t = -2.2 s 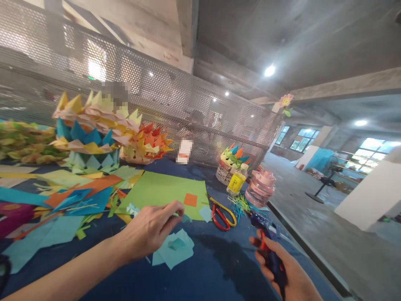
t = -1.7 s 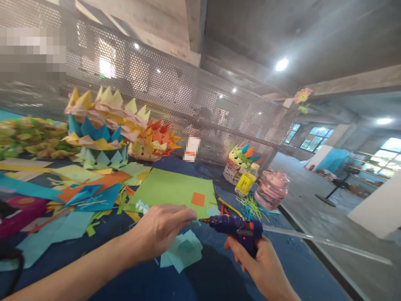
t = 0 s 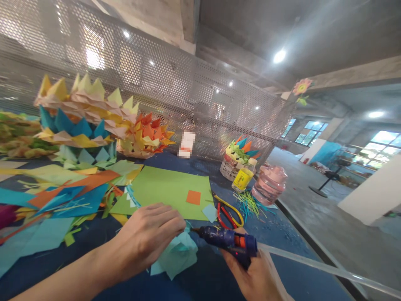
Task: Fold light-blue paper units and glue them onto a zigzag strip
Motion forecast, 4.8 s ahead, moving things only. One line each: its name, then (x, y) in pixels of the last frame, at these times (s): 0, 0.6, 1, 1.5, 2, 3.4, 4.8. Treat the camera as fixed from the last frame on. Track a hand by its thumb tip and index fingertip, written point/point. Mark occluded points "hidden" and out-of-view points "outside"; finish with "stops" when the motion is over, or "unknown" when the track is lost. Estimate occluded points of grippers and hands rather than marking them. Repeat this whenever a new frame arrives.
dark blue hot glue gun: (237, 243) (285, 239) (288, 250) (283, 249) stops
light-blue zigzag paper strip: (133, 200) (127, 199) (123, 202) (116, 197) (122, 205) (125, 203) (131, 205)
small folded light-blue paper unit: (181, 248) (181, 248) (181, 248) (182, 250) (191, 214) (185, 224) (184, 226)
left hand: (180, 226)/(184, 233) (179, 218)/(179, 221) (177, 215)/(176, 220) (172, 209)/(172, 212) (173, 215)/(173, 218) (172, 221)/(172, 227) (181, 228)/(186, 222)
right hand: (225, 247)/(223, 245) (284, 244)/(285, 258) (276, 247)/(277, 242) (182, 254)/(180, 247) (196, 216)/(193, 215) (190, 228)/(189, 229) (188, 232)/(186, 234)

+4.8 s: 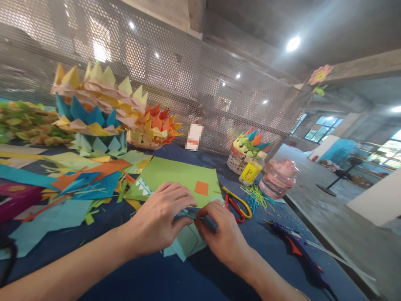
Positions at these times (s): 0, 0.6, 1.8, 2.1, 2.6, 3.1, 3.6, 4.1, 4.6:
light-blue zigzag paper strip: (145, 190) (164, 181) (177, 196) (176, 197) (176, 190) (176, 187) stops
light-blue paper square: hidden hidden hidden hidden (190, 238) (187, 239) (191, 228) (190, 200) (189, 208)
left hand: (192, 215)/(197, 210) (189, 214)/(187, 225) (176, 199)/(181, 197) (175, 201)/(180, 198) (173, 197)/(177, 185) (183, 226)/(187, 223) (186, 219)/(184, 223) (191, 200)/(186, 200) (192, 208)/(186, 203)
right hand: (199, 220)/(197, 221) (195, 225)/(192, 229) (202, 206)/(200, 204) (198, 213)/(200, 203) (227, 187)/(223, 188) (210, 204)/(209, 210) (200, 215)/(197, 220) (205, 211)/(205, 211) (206, 209)/(204, 208)

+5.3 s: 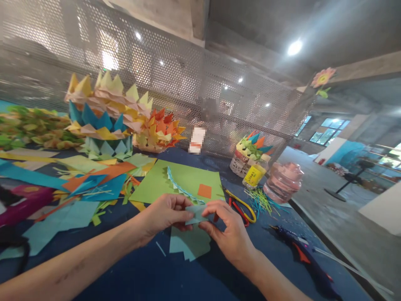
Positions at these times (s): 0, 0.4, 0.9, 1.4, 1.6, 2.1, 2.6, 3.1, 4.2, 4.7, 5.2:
left hand: (201, 215)/(196, 214) (203, 211)/(201, 224) (205, 221)/(200, 226) (203, 220)/(197, 228) (202, 224)/(198, 228) (197, 224)/(188, 227) (197, 222)/(187, 224) (202, 205)/(197, 214) (202, 219)/(199, 211) (202, 217)/(203, 209) (204, 224)/(208, 212)
right hand: (201, 222)/(203, 218) (203, 217)/(208, 219) (205, 217)/(208, 220) (200, 220)/(206, 205) (202, 218)/(207, 204) (203, 220)/(207, 207) (207, 217)/(207, 207) (209, 216)/(205, 206) (206, 226)/(197, 221) (203, 221)/(204, 221) (207, 219)/(209, 224)

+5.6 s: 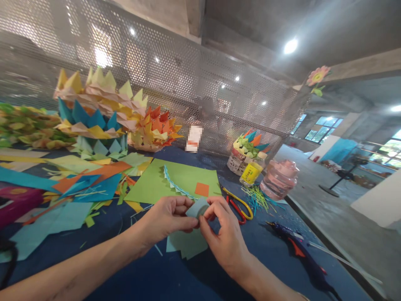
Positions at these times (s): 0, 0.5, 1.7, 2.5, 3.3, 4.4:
light-blue paper square: (197, 209) (196, 207) (195, 220) (194, 225) stops
left hand: (201, 223)/(203, 212) (200, 218)/(199, 211) (197, 213)/(196, 214) (196, 211)/(192, 218) stops
right hand: (204, 217)/(207, 224) (199, 215)/(209, 197) (197, 218)/(195, 211) (204, 217)/(196, 214) (205, 218)/(195, 215) (201, 211)/(203, 223)

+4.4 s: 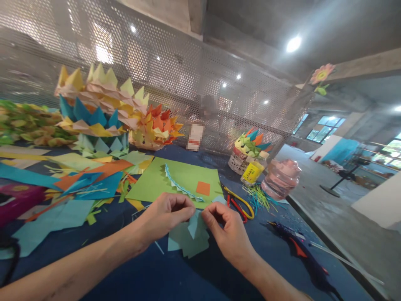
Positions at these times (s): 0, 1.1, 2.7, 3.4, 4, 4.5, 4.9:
light-blue paper square: (196, 223) (197, 228) (197, 218) (190, 205) (189, 205) (195, 199) (196, 197)
left hand: (199, 209)/(193, 218) (198, 224)/(195, 228) (186, 218)/(191, 220) (190, 200)/(188, 203) (191, 201)/(188, 201) (185, 195)/(193, 192) (192, 202)/(192, 206)
right hand: (202, 210)/(204, 222) (201, 212)/(199, 220) (201, 137)/(203, 135) (204, 181)/(200, 174) (196, 195)/(193, 206) (195, 195)/(200, 206) (195, 195)/(197, 206)

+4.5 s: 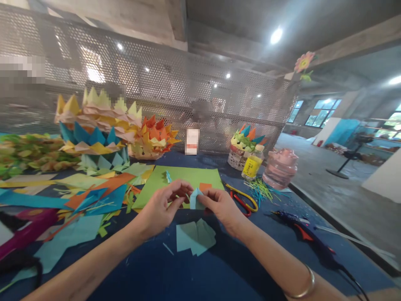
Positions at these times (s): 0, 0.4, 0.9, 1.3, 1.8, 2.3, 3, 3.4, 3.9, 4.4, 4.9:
light-blue paper square: (196, 199) (197, 197) (196, 198) (195, 198) (194, 199) (193, 199) (188, 193) (190, 193) (191, 193) stops
left hand: (186, 197)/(193, 193) (193, 203)/(194, 206) (194, 202)/(193, 203) (195, 202)/(191, 201) (191, 199)/(187, 197) (192, 201)/(189, 196) (190, 194)/(188, 197) (192, 196)/(187, 202) (194, 201)/(189, 204) (194, 199)/(191, 203) (192, 201)/(185, 191)
right hand: (196, 195)/(202, 205) (195, 195)/(199, 205) (194, 197)/(196, 205) (192, 197)/(196, 206) (186, 208)/(187, 210) (187, 210)/(185, 212) (199, 199)/(191, 192) (195, 200)/(193, 200) (196, 199)/(197, 202) (193, 199)/(203, 185) (192, 201)/(201, 190)

